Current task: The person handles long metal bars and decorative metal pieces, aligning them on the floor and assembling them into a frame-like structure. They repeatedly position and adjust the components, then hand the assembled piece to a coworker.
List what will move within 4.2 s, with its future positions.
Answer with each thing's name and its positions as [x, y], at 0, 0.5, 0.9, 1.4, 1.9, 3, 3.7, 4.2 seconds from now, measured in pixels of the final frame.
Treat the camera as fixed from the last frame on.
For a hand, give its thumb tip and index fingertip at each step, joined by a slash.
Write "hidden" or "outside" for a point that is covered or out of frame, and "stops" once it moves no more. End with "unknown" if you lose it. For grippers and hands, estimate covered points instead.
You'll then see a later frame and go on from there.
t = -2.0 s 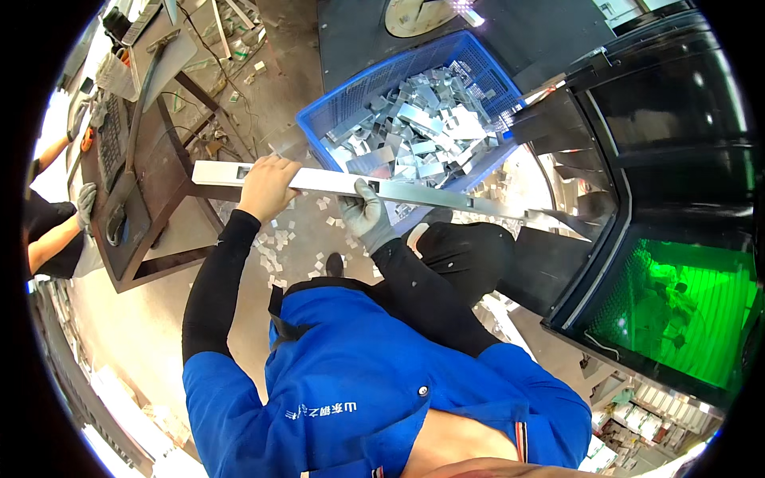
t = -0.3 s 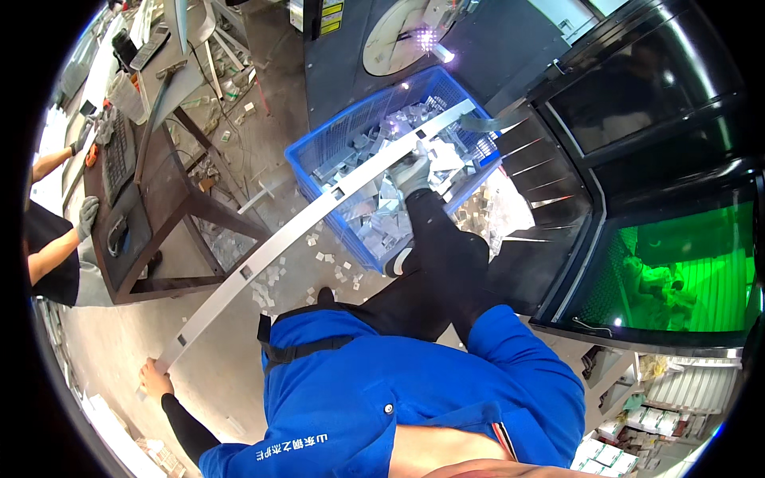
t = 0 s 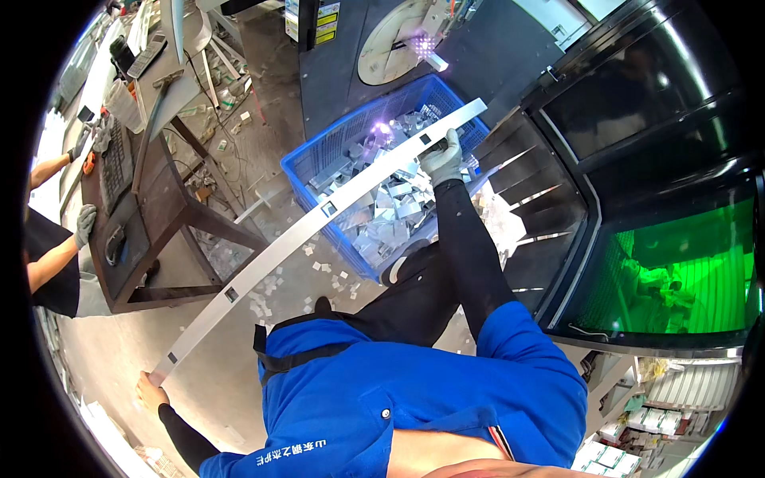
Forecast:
long silver square tube with cut-out holes: [304, 228] [317, 232] [323, 224] [315, 224] [304, 220] [303, 225] [301, 220] [288, 231]
left hand: [152, 388]/[148, 377] [177, 397]/[176, 395] [177, 414]/[183, 408] [159, 381]/[162, 381] [148, 377]/[148, 376] [146, 382]/[142, 372] [136, 386]/[127, 376] [154, 381]/[141, 374]
right hand: [452, 129]/[440, 126] [462, 111]/[435, 108] [454, 114]/[440, 110] [463, 121]/[432, 120] [458, 120]/[424, 114] [448, 118]/[432, 118] [459, 118]/[428, 116] [454, 113]/[429, 113]

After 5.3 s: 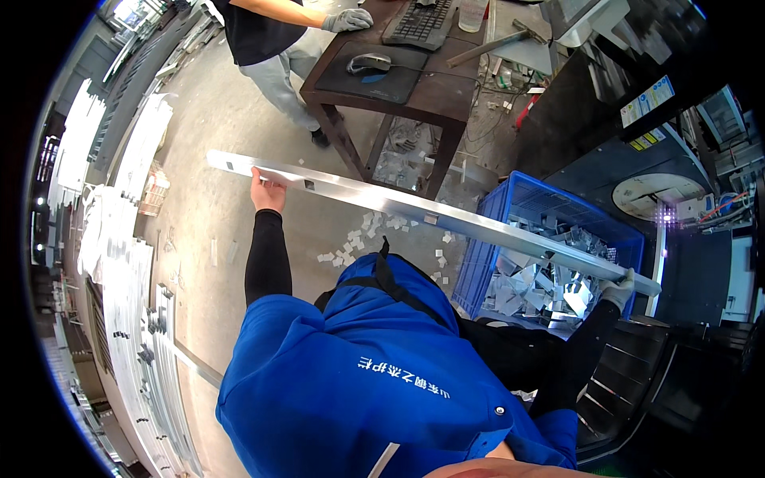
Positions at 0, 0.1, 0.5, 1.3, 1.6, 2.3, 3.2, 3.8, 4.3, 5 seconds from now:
long silver square tube with cut-out holes: [428, 212] [431, 212] [432, 213] [503, 225] stops
left hand: [251, 168]/[262, 165] [255, 167]/[265, 164] [262, 169]/[263, 167] [259, 173]/[268, 170] [257, 175]/[266, 173] [260, 176]/[269, 174] [263, 170]/[261, 172] [260, 169]/[269, 178] [262, 170]/[269, 183] [268, 174]/[268, 184]
right hand: [625, 270]/[628, 267] [613, 271]/[632, 267] [611, 271]/[633, 264] [633, 264]/[626, 251] [640, 273]/[627, 252] [640, 274]/[628, 253] [637, 259]/[625, 250] [632, 249]/[624, 247] stops

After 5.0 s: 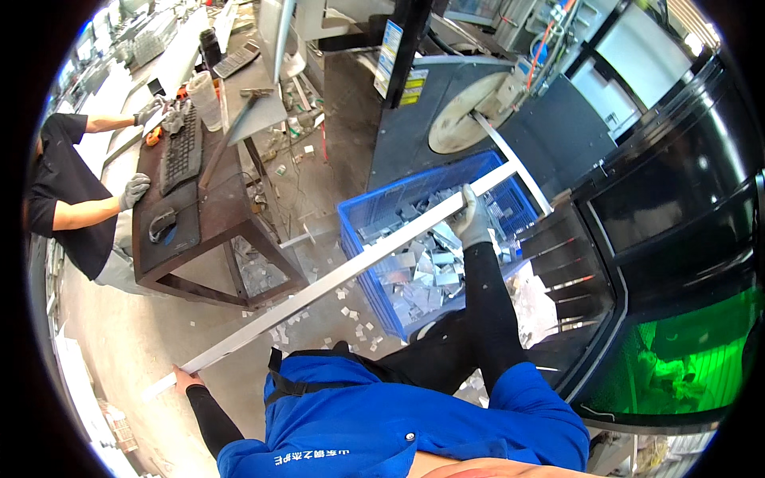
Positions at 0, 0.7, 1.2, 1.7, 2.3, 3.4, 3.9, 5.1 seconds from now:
long silver square tube with cut-out holes: [348, 270] [281, 309] [277, 315] [344, 274] [316, 261] [430, 220] [389, 232] [456, 164]
left hand: [169, 363]/[176, 370] [173, 369]/[173, 361] [166, 379]/[170, 362] [166, 370]/[165, 366] [58, 315]/[58, 278] [412, 159]/[395, 114] [393, 187]/[399, 115] [358, 247]/[360, 228]
right hand: [467, 186]/[461, 188] [471, 190]/[466, 194] [477, 185]/[466, 188] [463, 183]/[454, 188] [446, 188]/[446, 189] [388, 240]/[381, 221] [381, 268]/[359, 247] [442, 193]/[454, 168]

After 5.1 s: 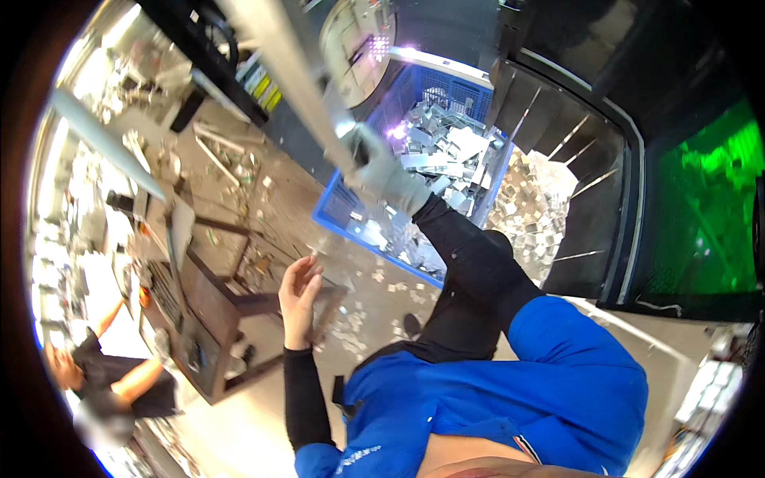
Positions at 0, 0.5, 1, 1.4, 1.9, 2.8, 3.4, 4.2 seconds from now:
long silver square tube with cut-out holes: [335, 137] [391, 130] [400, 133] [409, 132] [402, 139] [402, 140] [396, 133] [396, 139]
left hand: [314, 279]/[306, 259] [325, 313]/[327, 305] [320, 333]/[325, 327] [322, 334]/[329, 329] [326, 343]/[333, 338] [345, 335]/[350, 332] stops
right hand: [344, 175]/[335, 143] [397, 133]/[385, 94] [397, 131]/[386, 98] [415, 136]/[397, 101] [405, 139]/[394, 94] [391, 134]/[384, 105] [387, 138]/[384, 108] [370, 112]/[388, 90]

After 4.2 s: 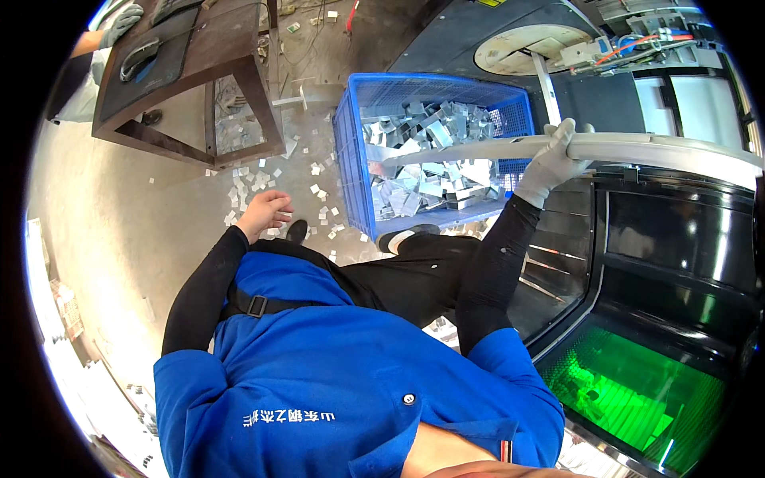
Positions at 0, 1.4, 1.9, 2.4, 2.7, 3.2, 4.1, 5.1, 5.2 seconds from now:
long silver square tube with cut-out holes: [550, 147] [580, 158] [478, 159] [449, 138] [386, 104] [169, 136] [179, 191] [194, 188] [194, 187]
left hand: [287, 198]/[290, 201] [271, 188]/[275, 188] [271, 225]/[267, 187] [266, 220]/[258, 191] [268, 210]/[259, 173] [230, 168]/[217, 146] [109, 245]/[104, 220] [121, 232]/[123, 211] [121, 226]/[125, 210]
right hand: [573, 124]/[583, 128] [753, 209]/[741, 158] unknown

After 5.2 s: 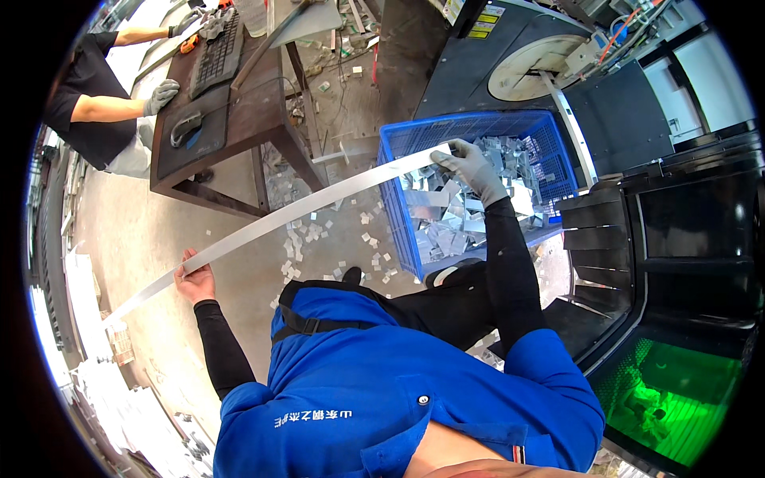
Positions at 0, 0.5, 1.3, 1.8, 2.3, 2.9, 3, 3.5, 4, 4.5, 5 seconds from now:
left hand: [180, 267]/[183, 254] [178, 264]/[184, 257] [179, 266]/[186, 263] [181, 267]/[188, 263] [184, 269]/[189, 264] [189, 267]/[190, 258] [189, 267]/[190, 259] [189, 267]/[191, 260] [187, 263]/[195, 259] [187, 262]/[196, 263] [185, 263]/[198, 267]
right hand: [433, 154]/[437, 152] [432, 160]/[435, 157] [431, 169]/[434, 153] [431, 169]/[434, 156] [430, 168]/[433, 155] [433, 165]/[434, 150] [433, 165]/[434, 150] [433, 167]/[434, 152] [433, 163]/[436, 153] [429, 143]/[439, 162] [429, 142]/[436, 162]

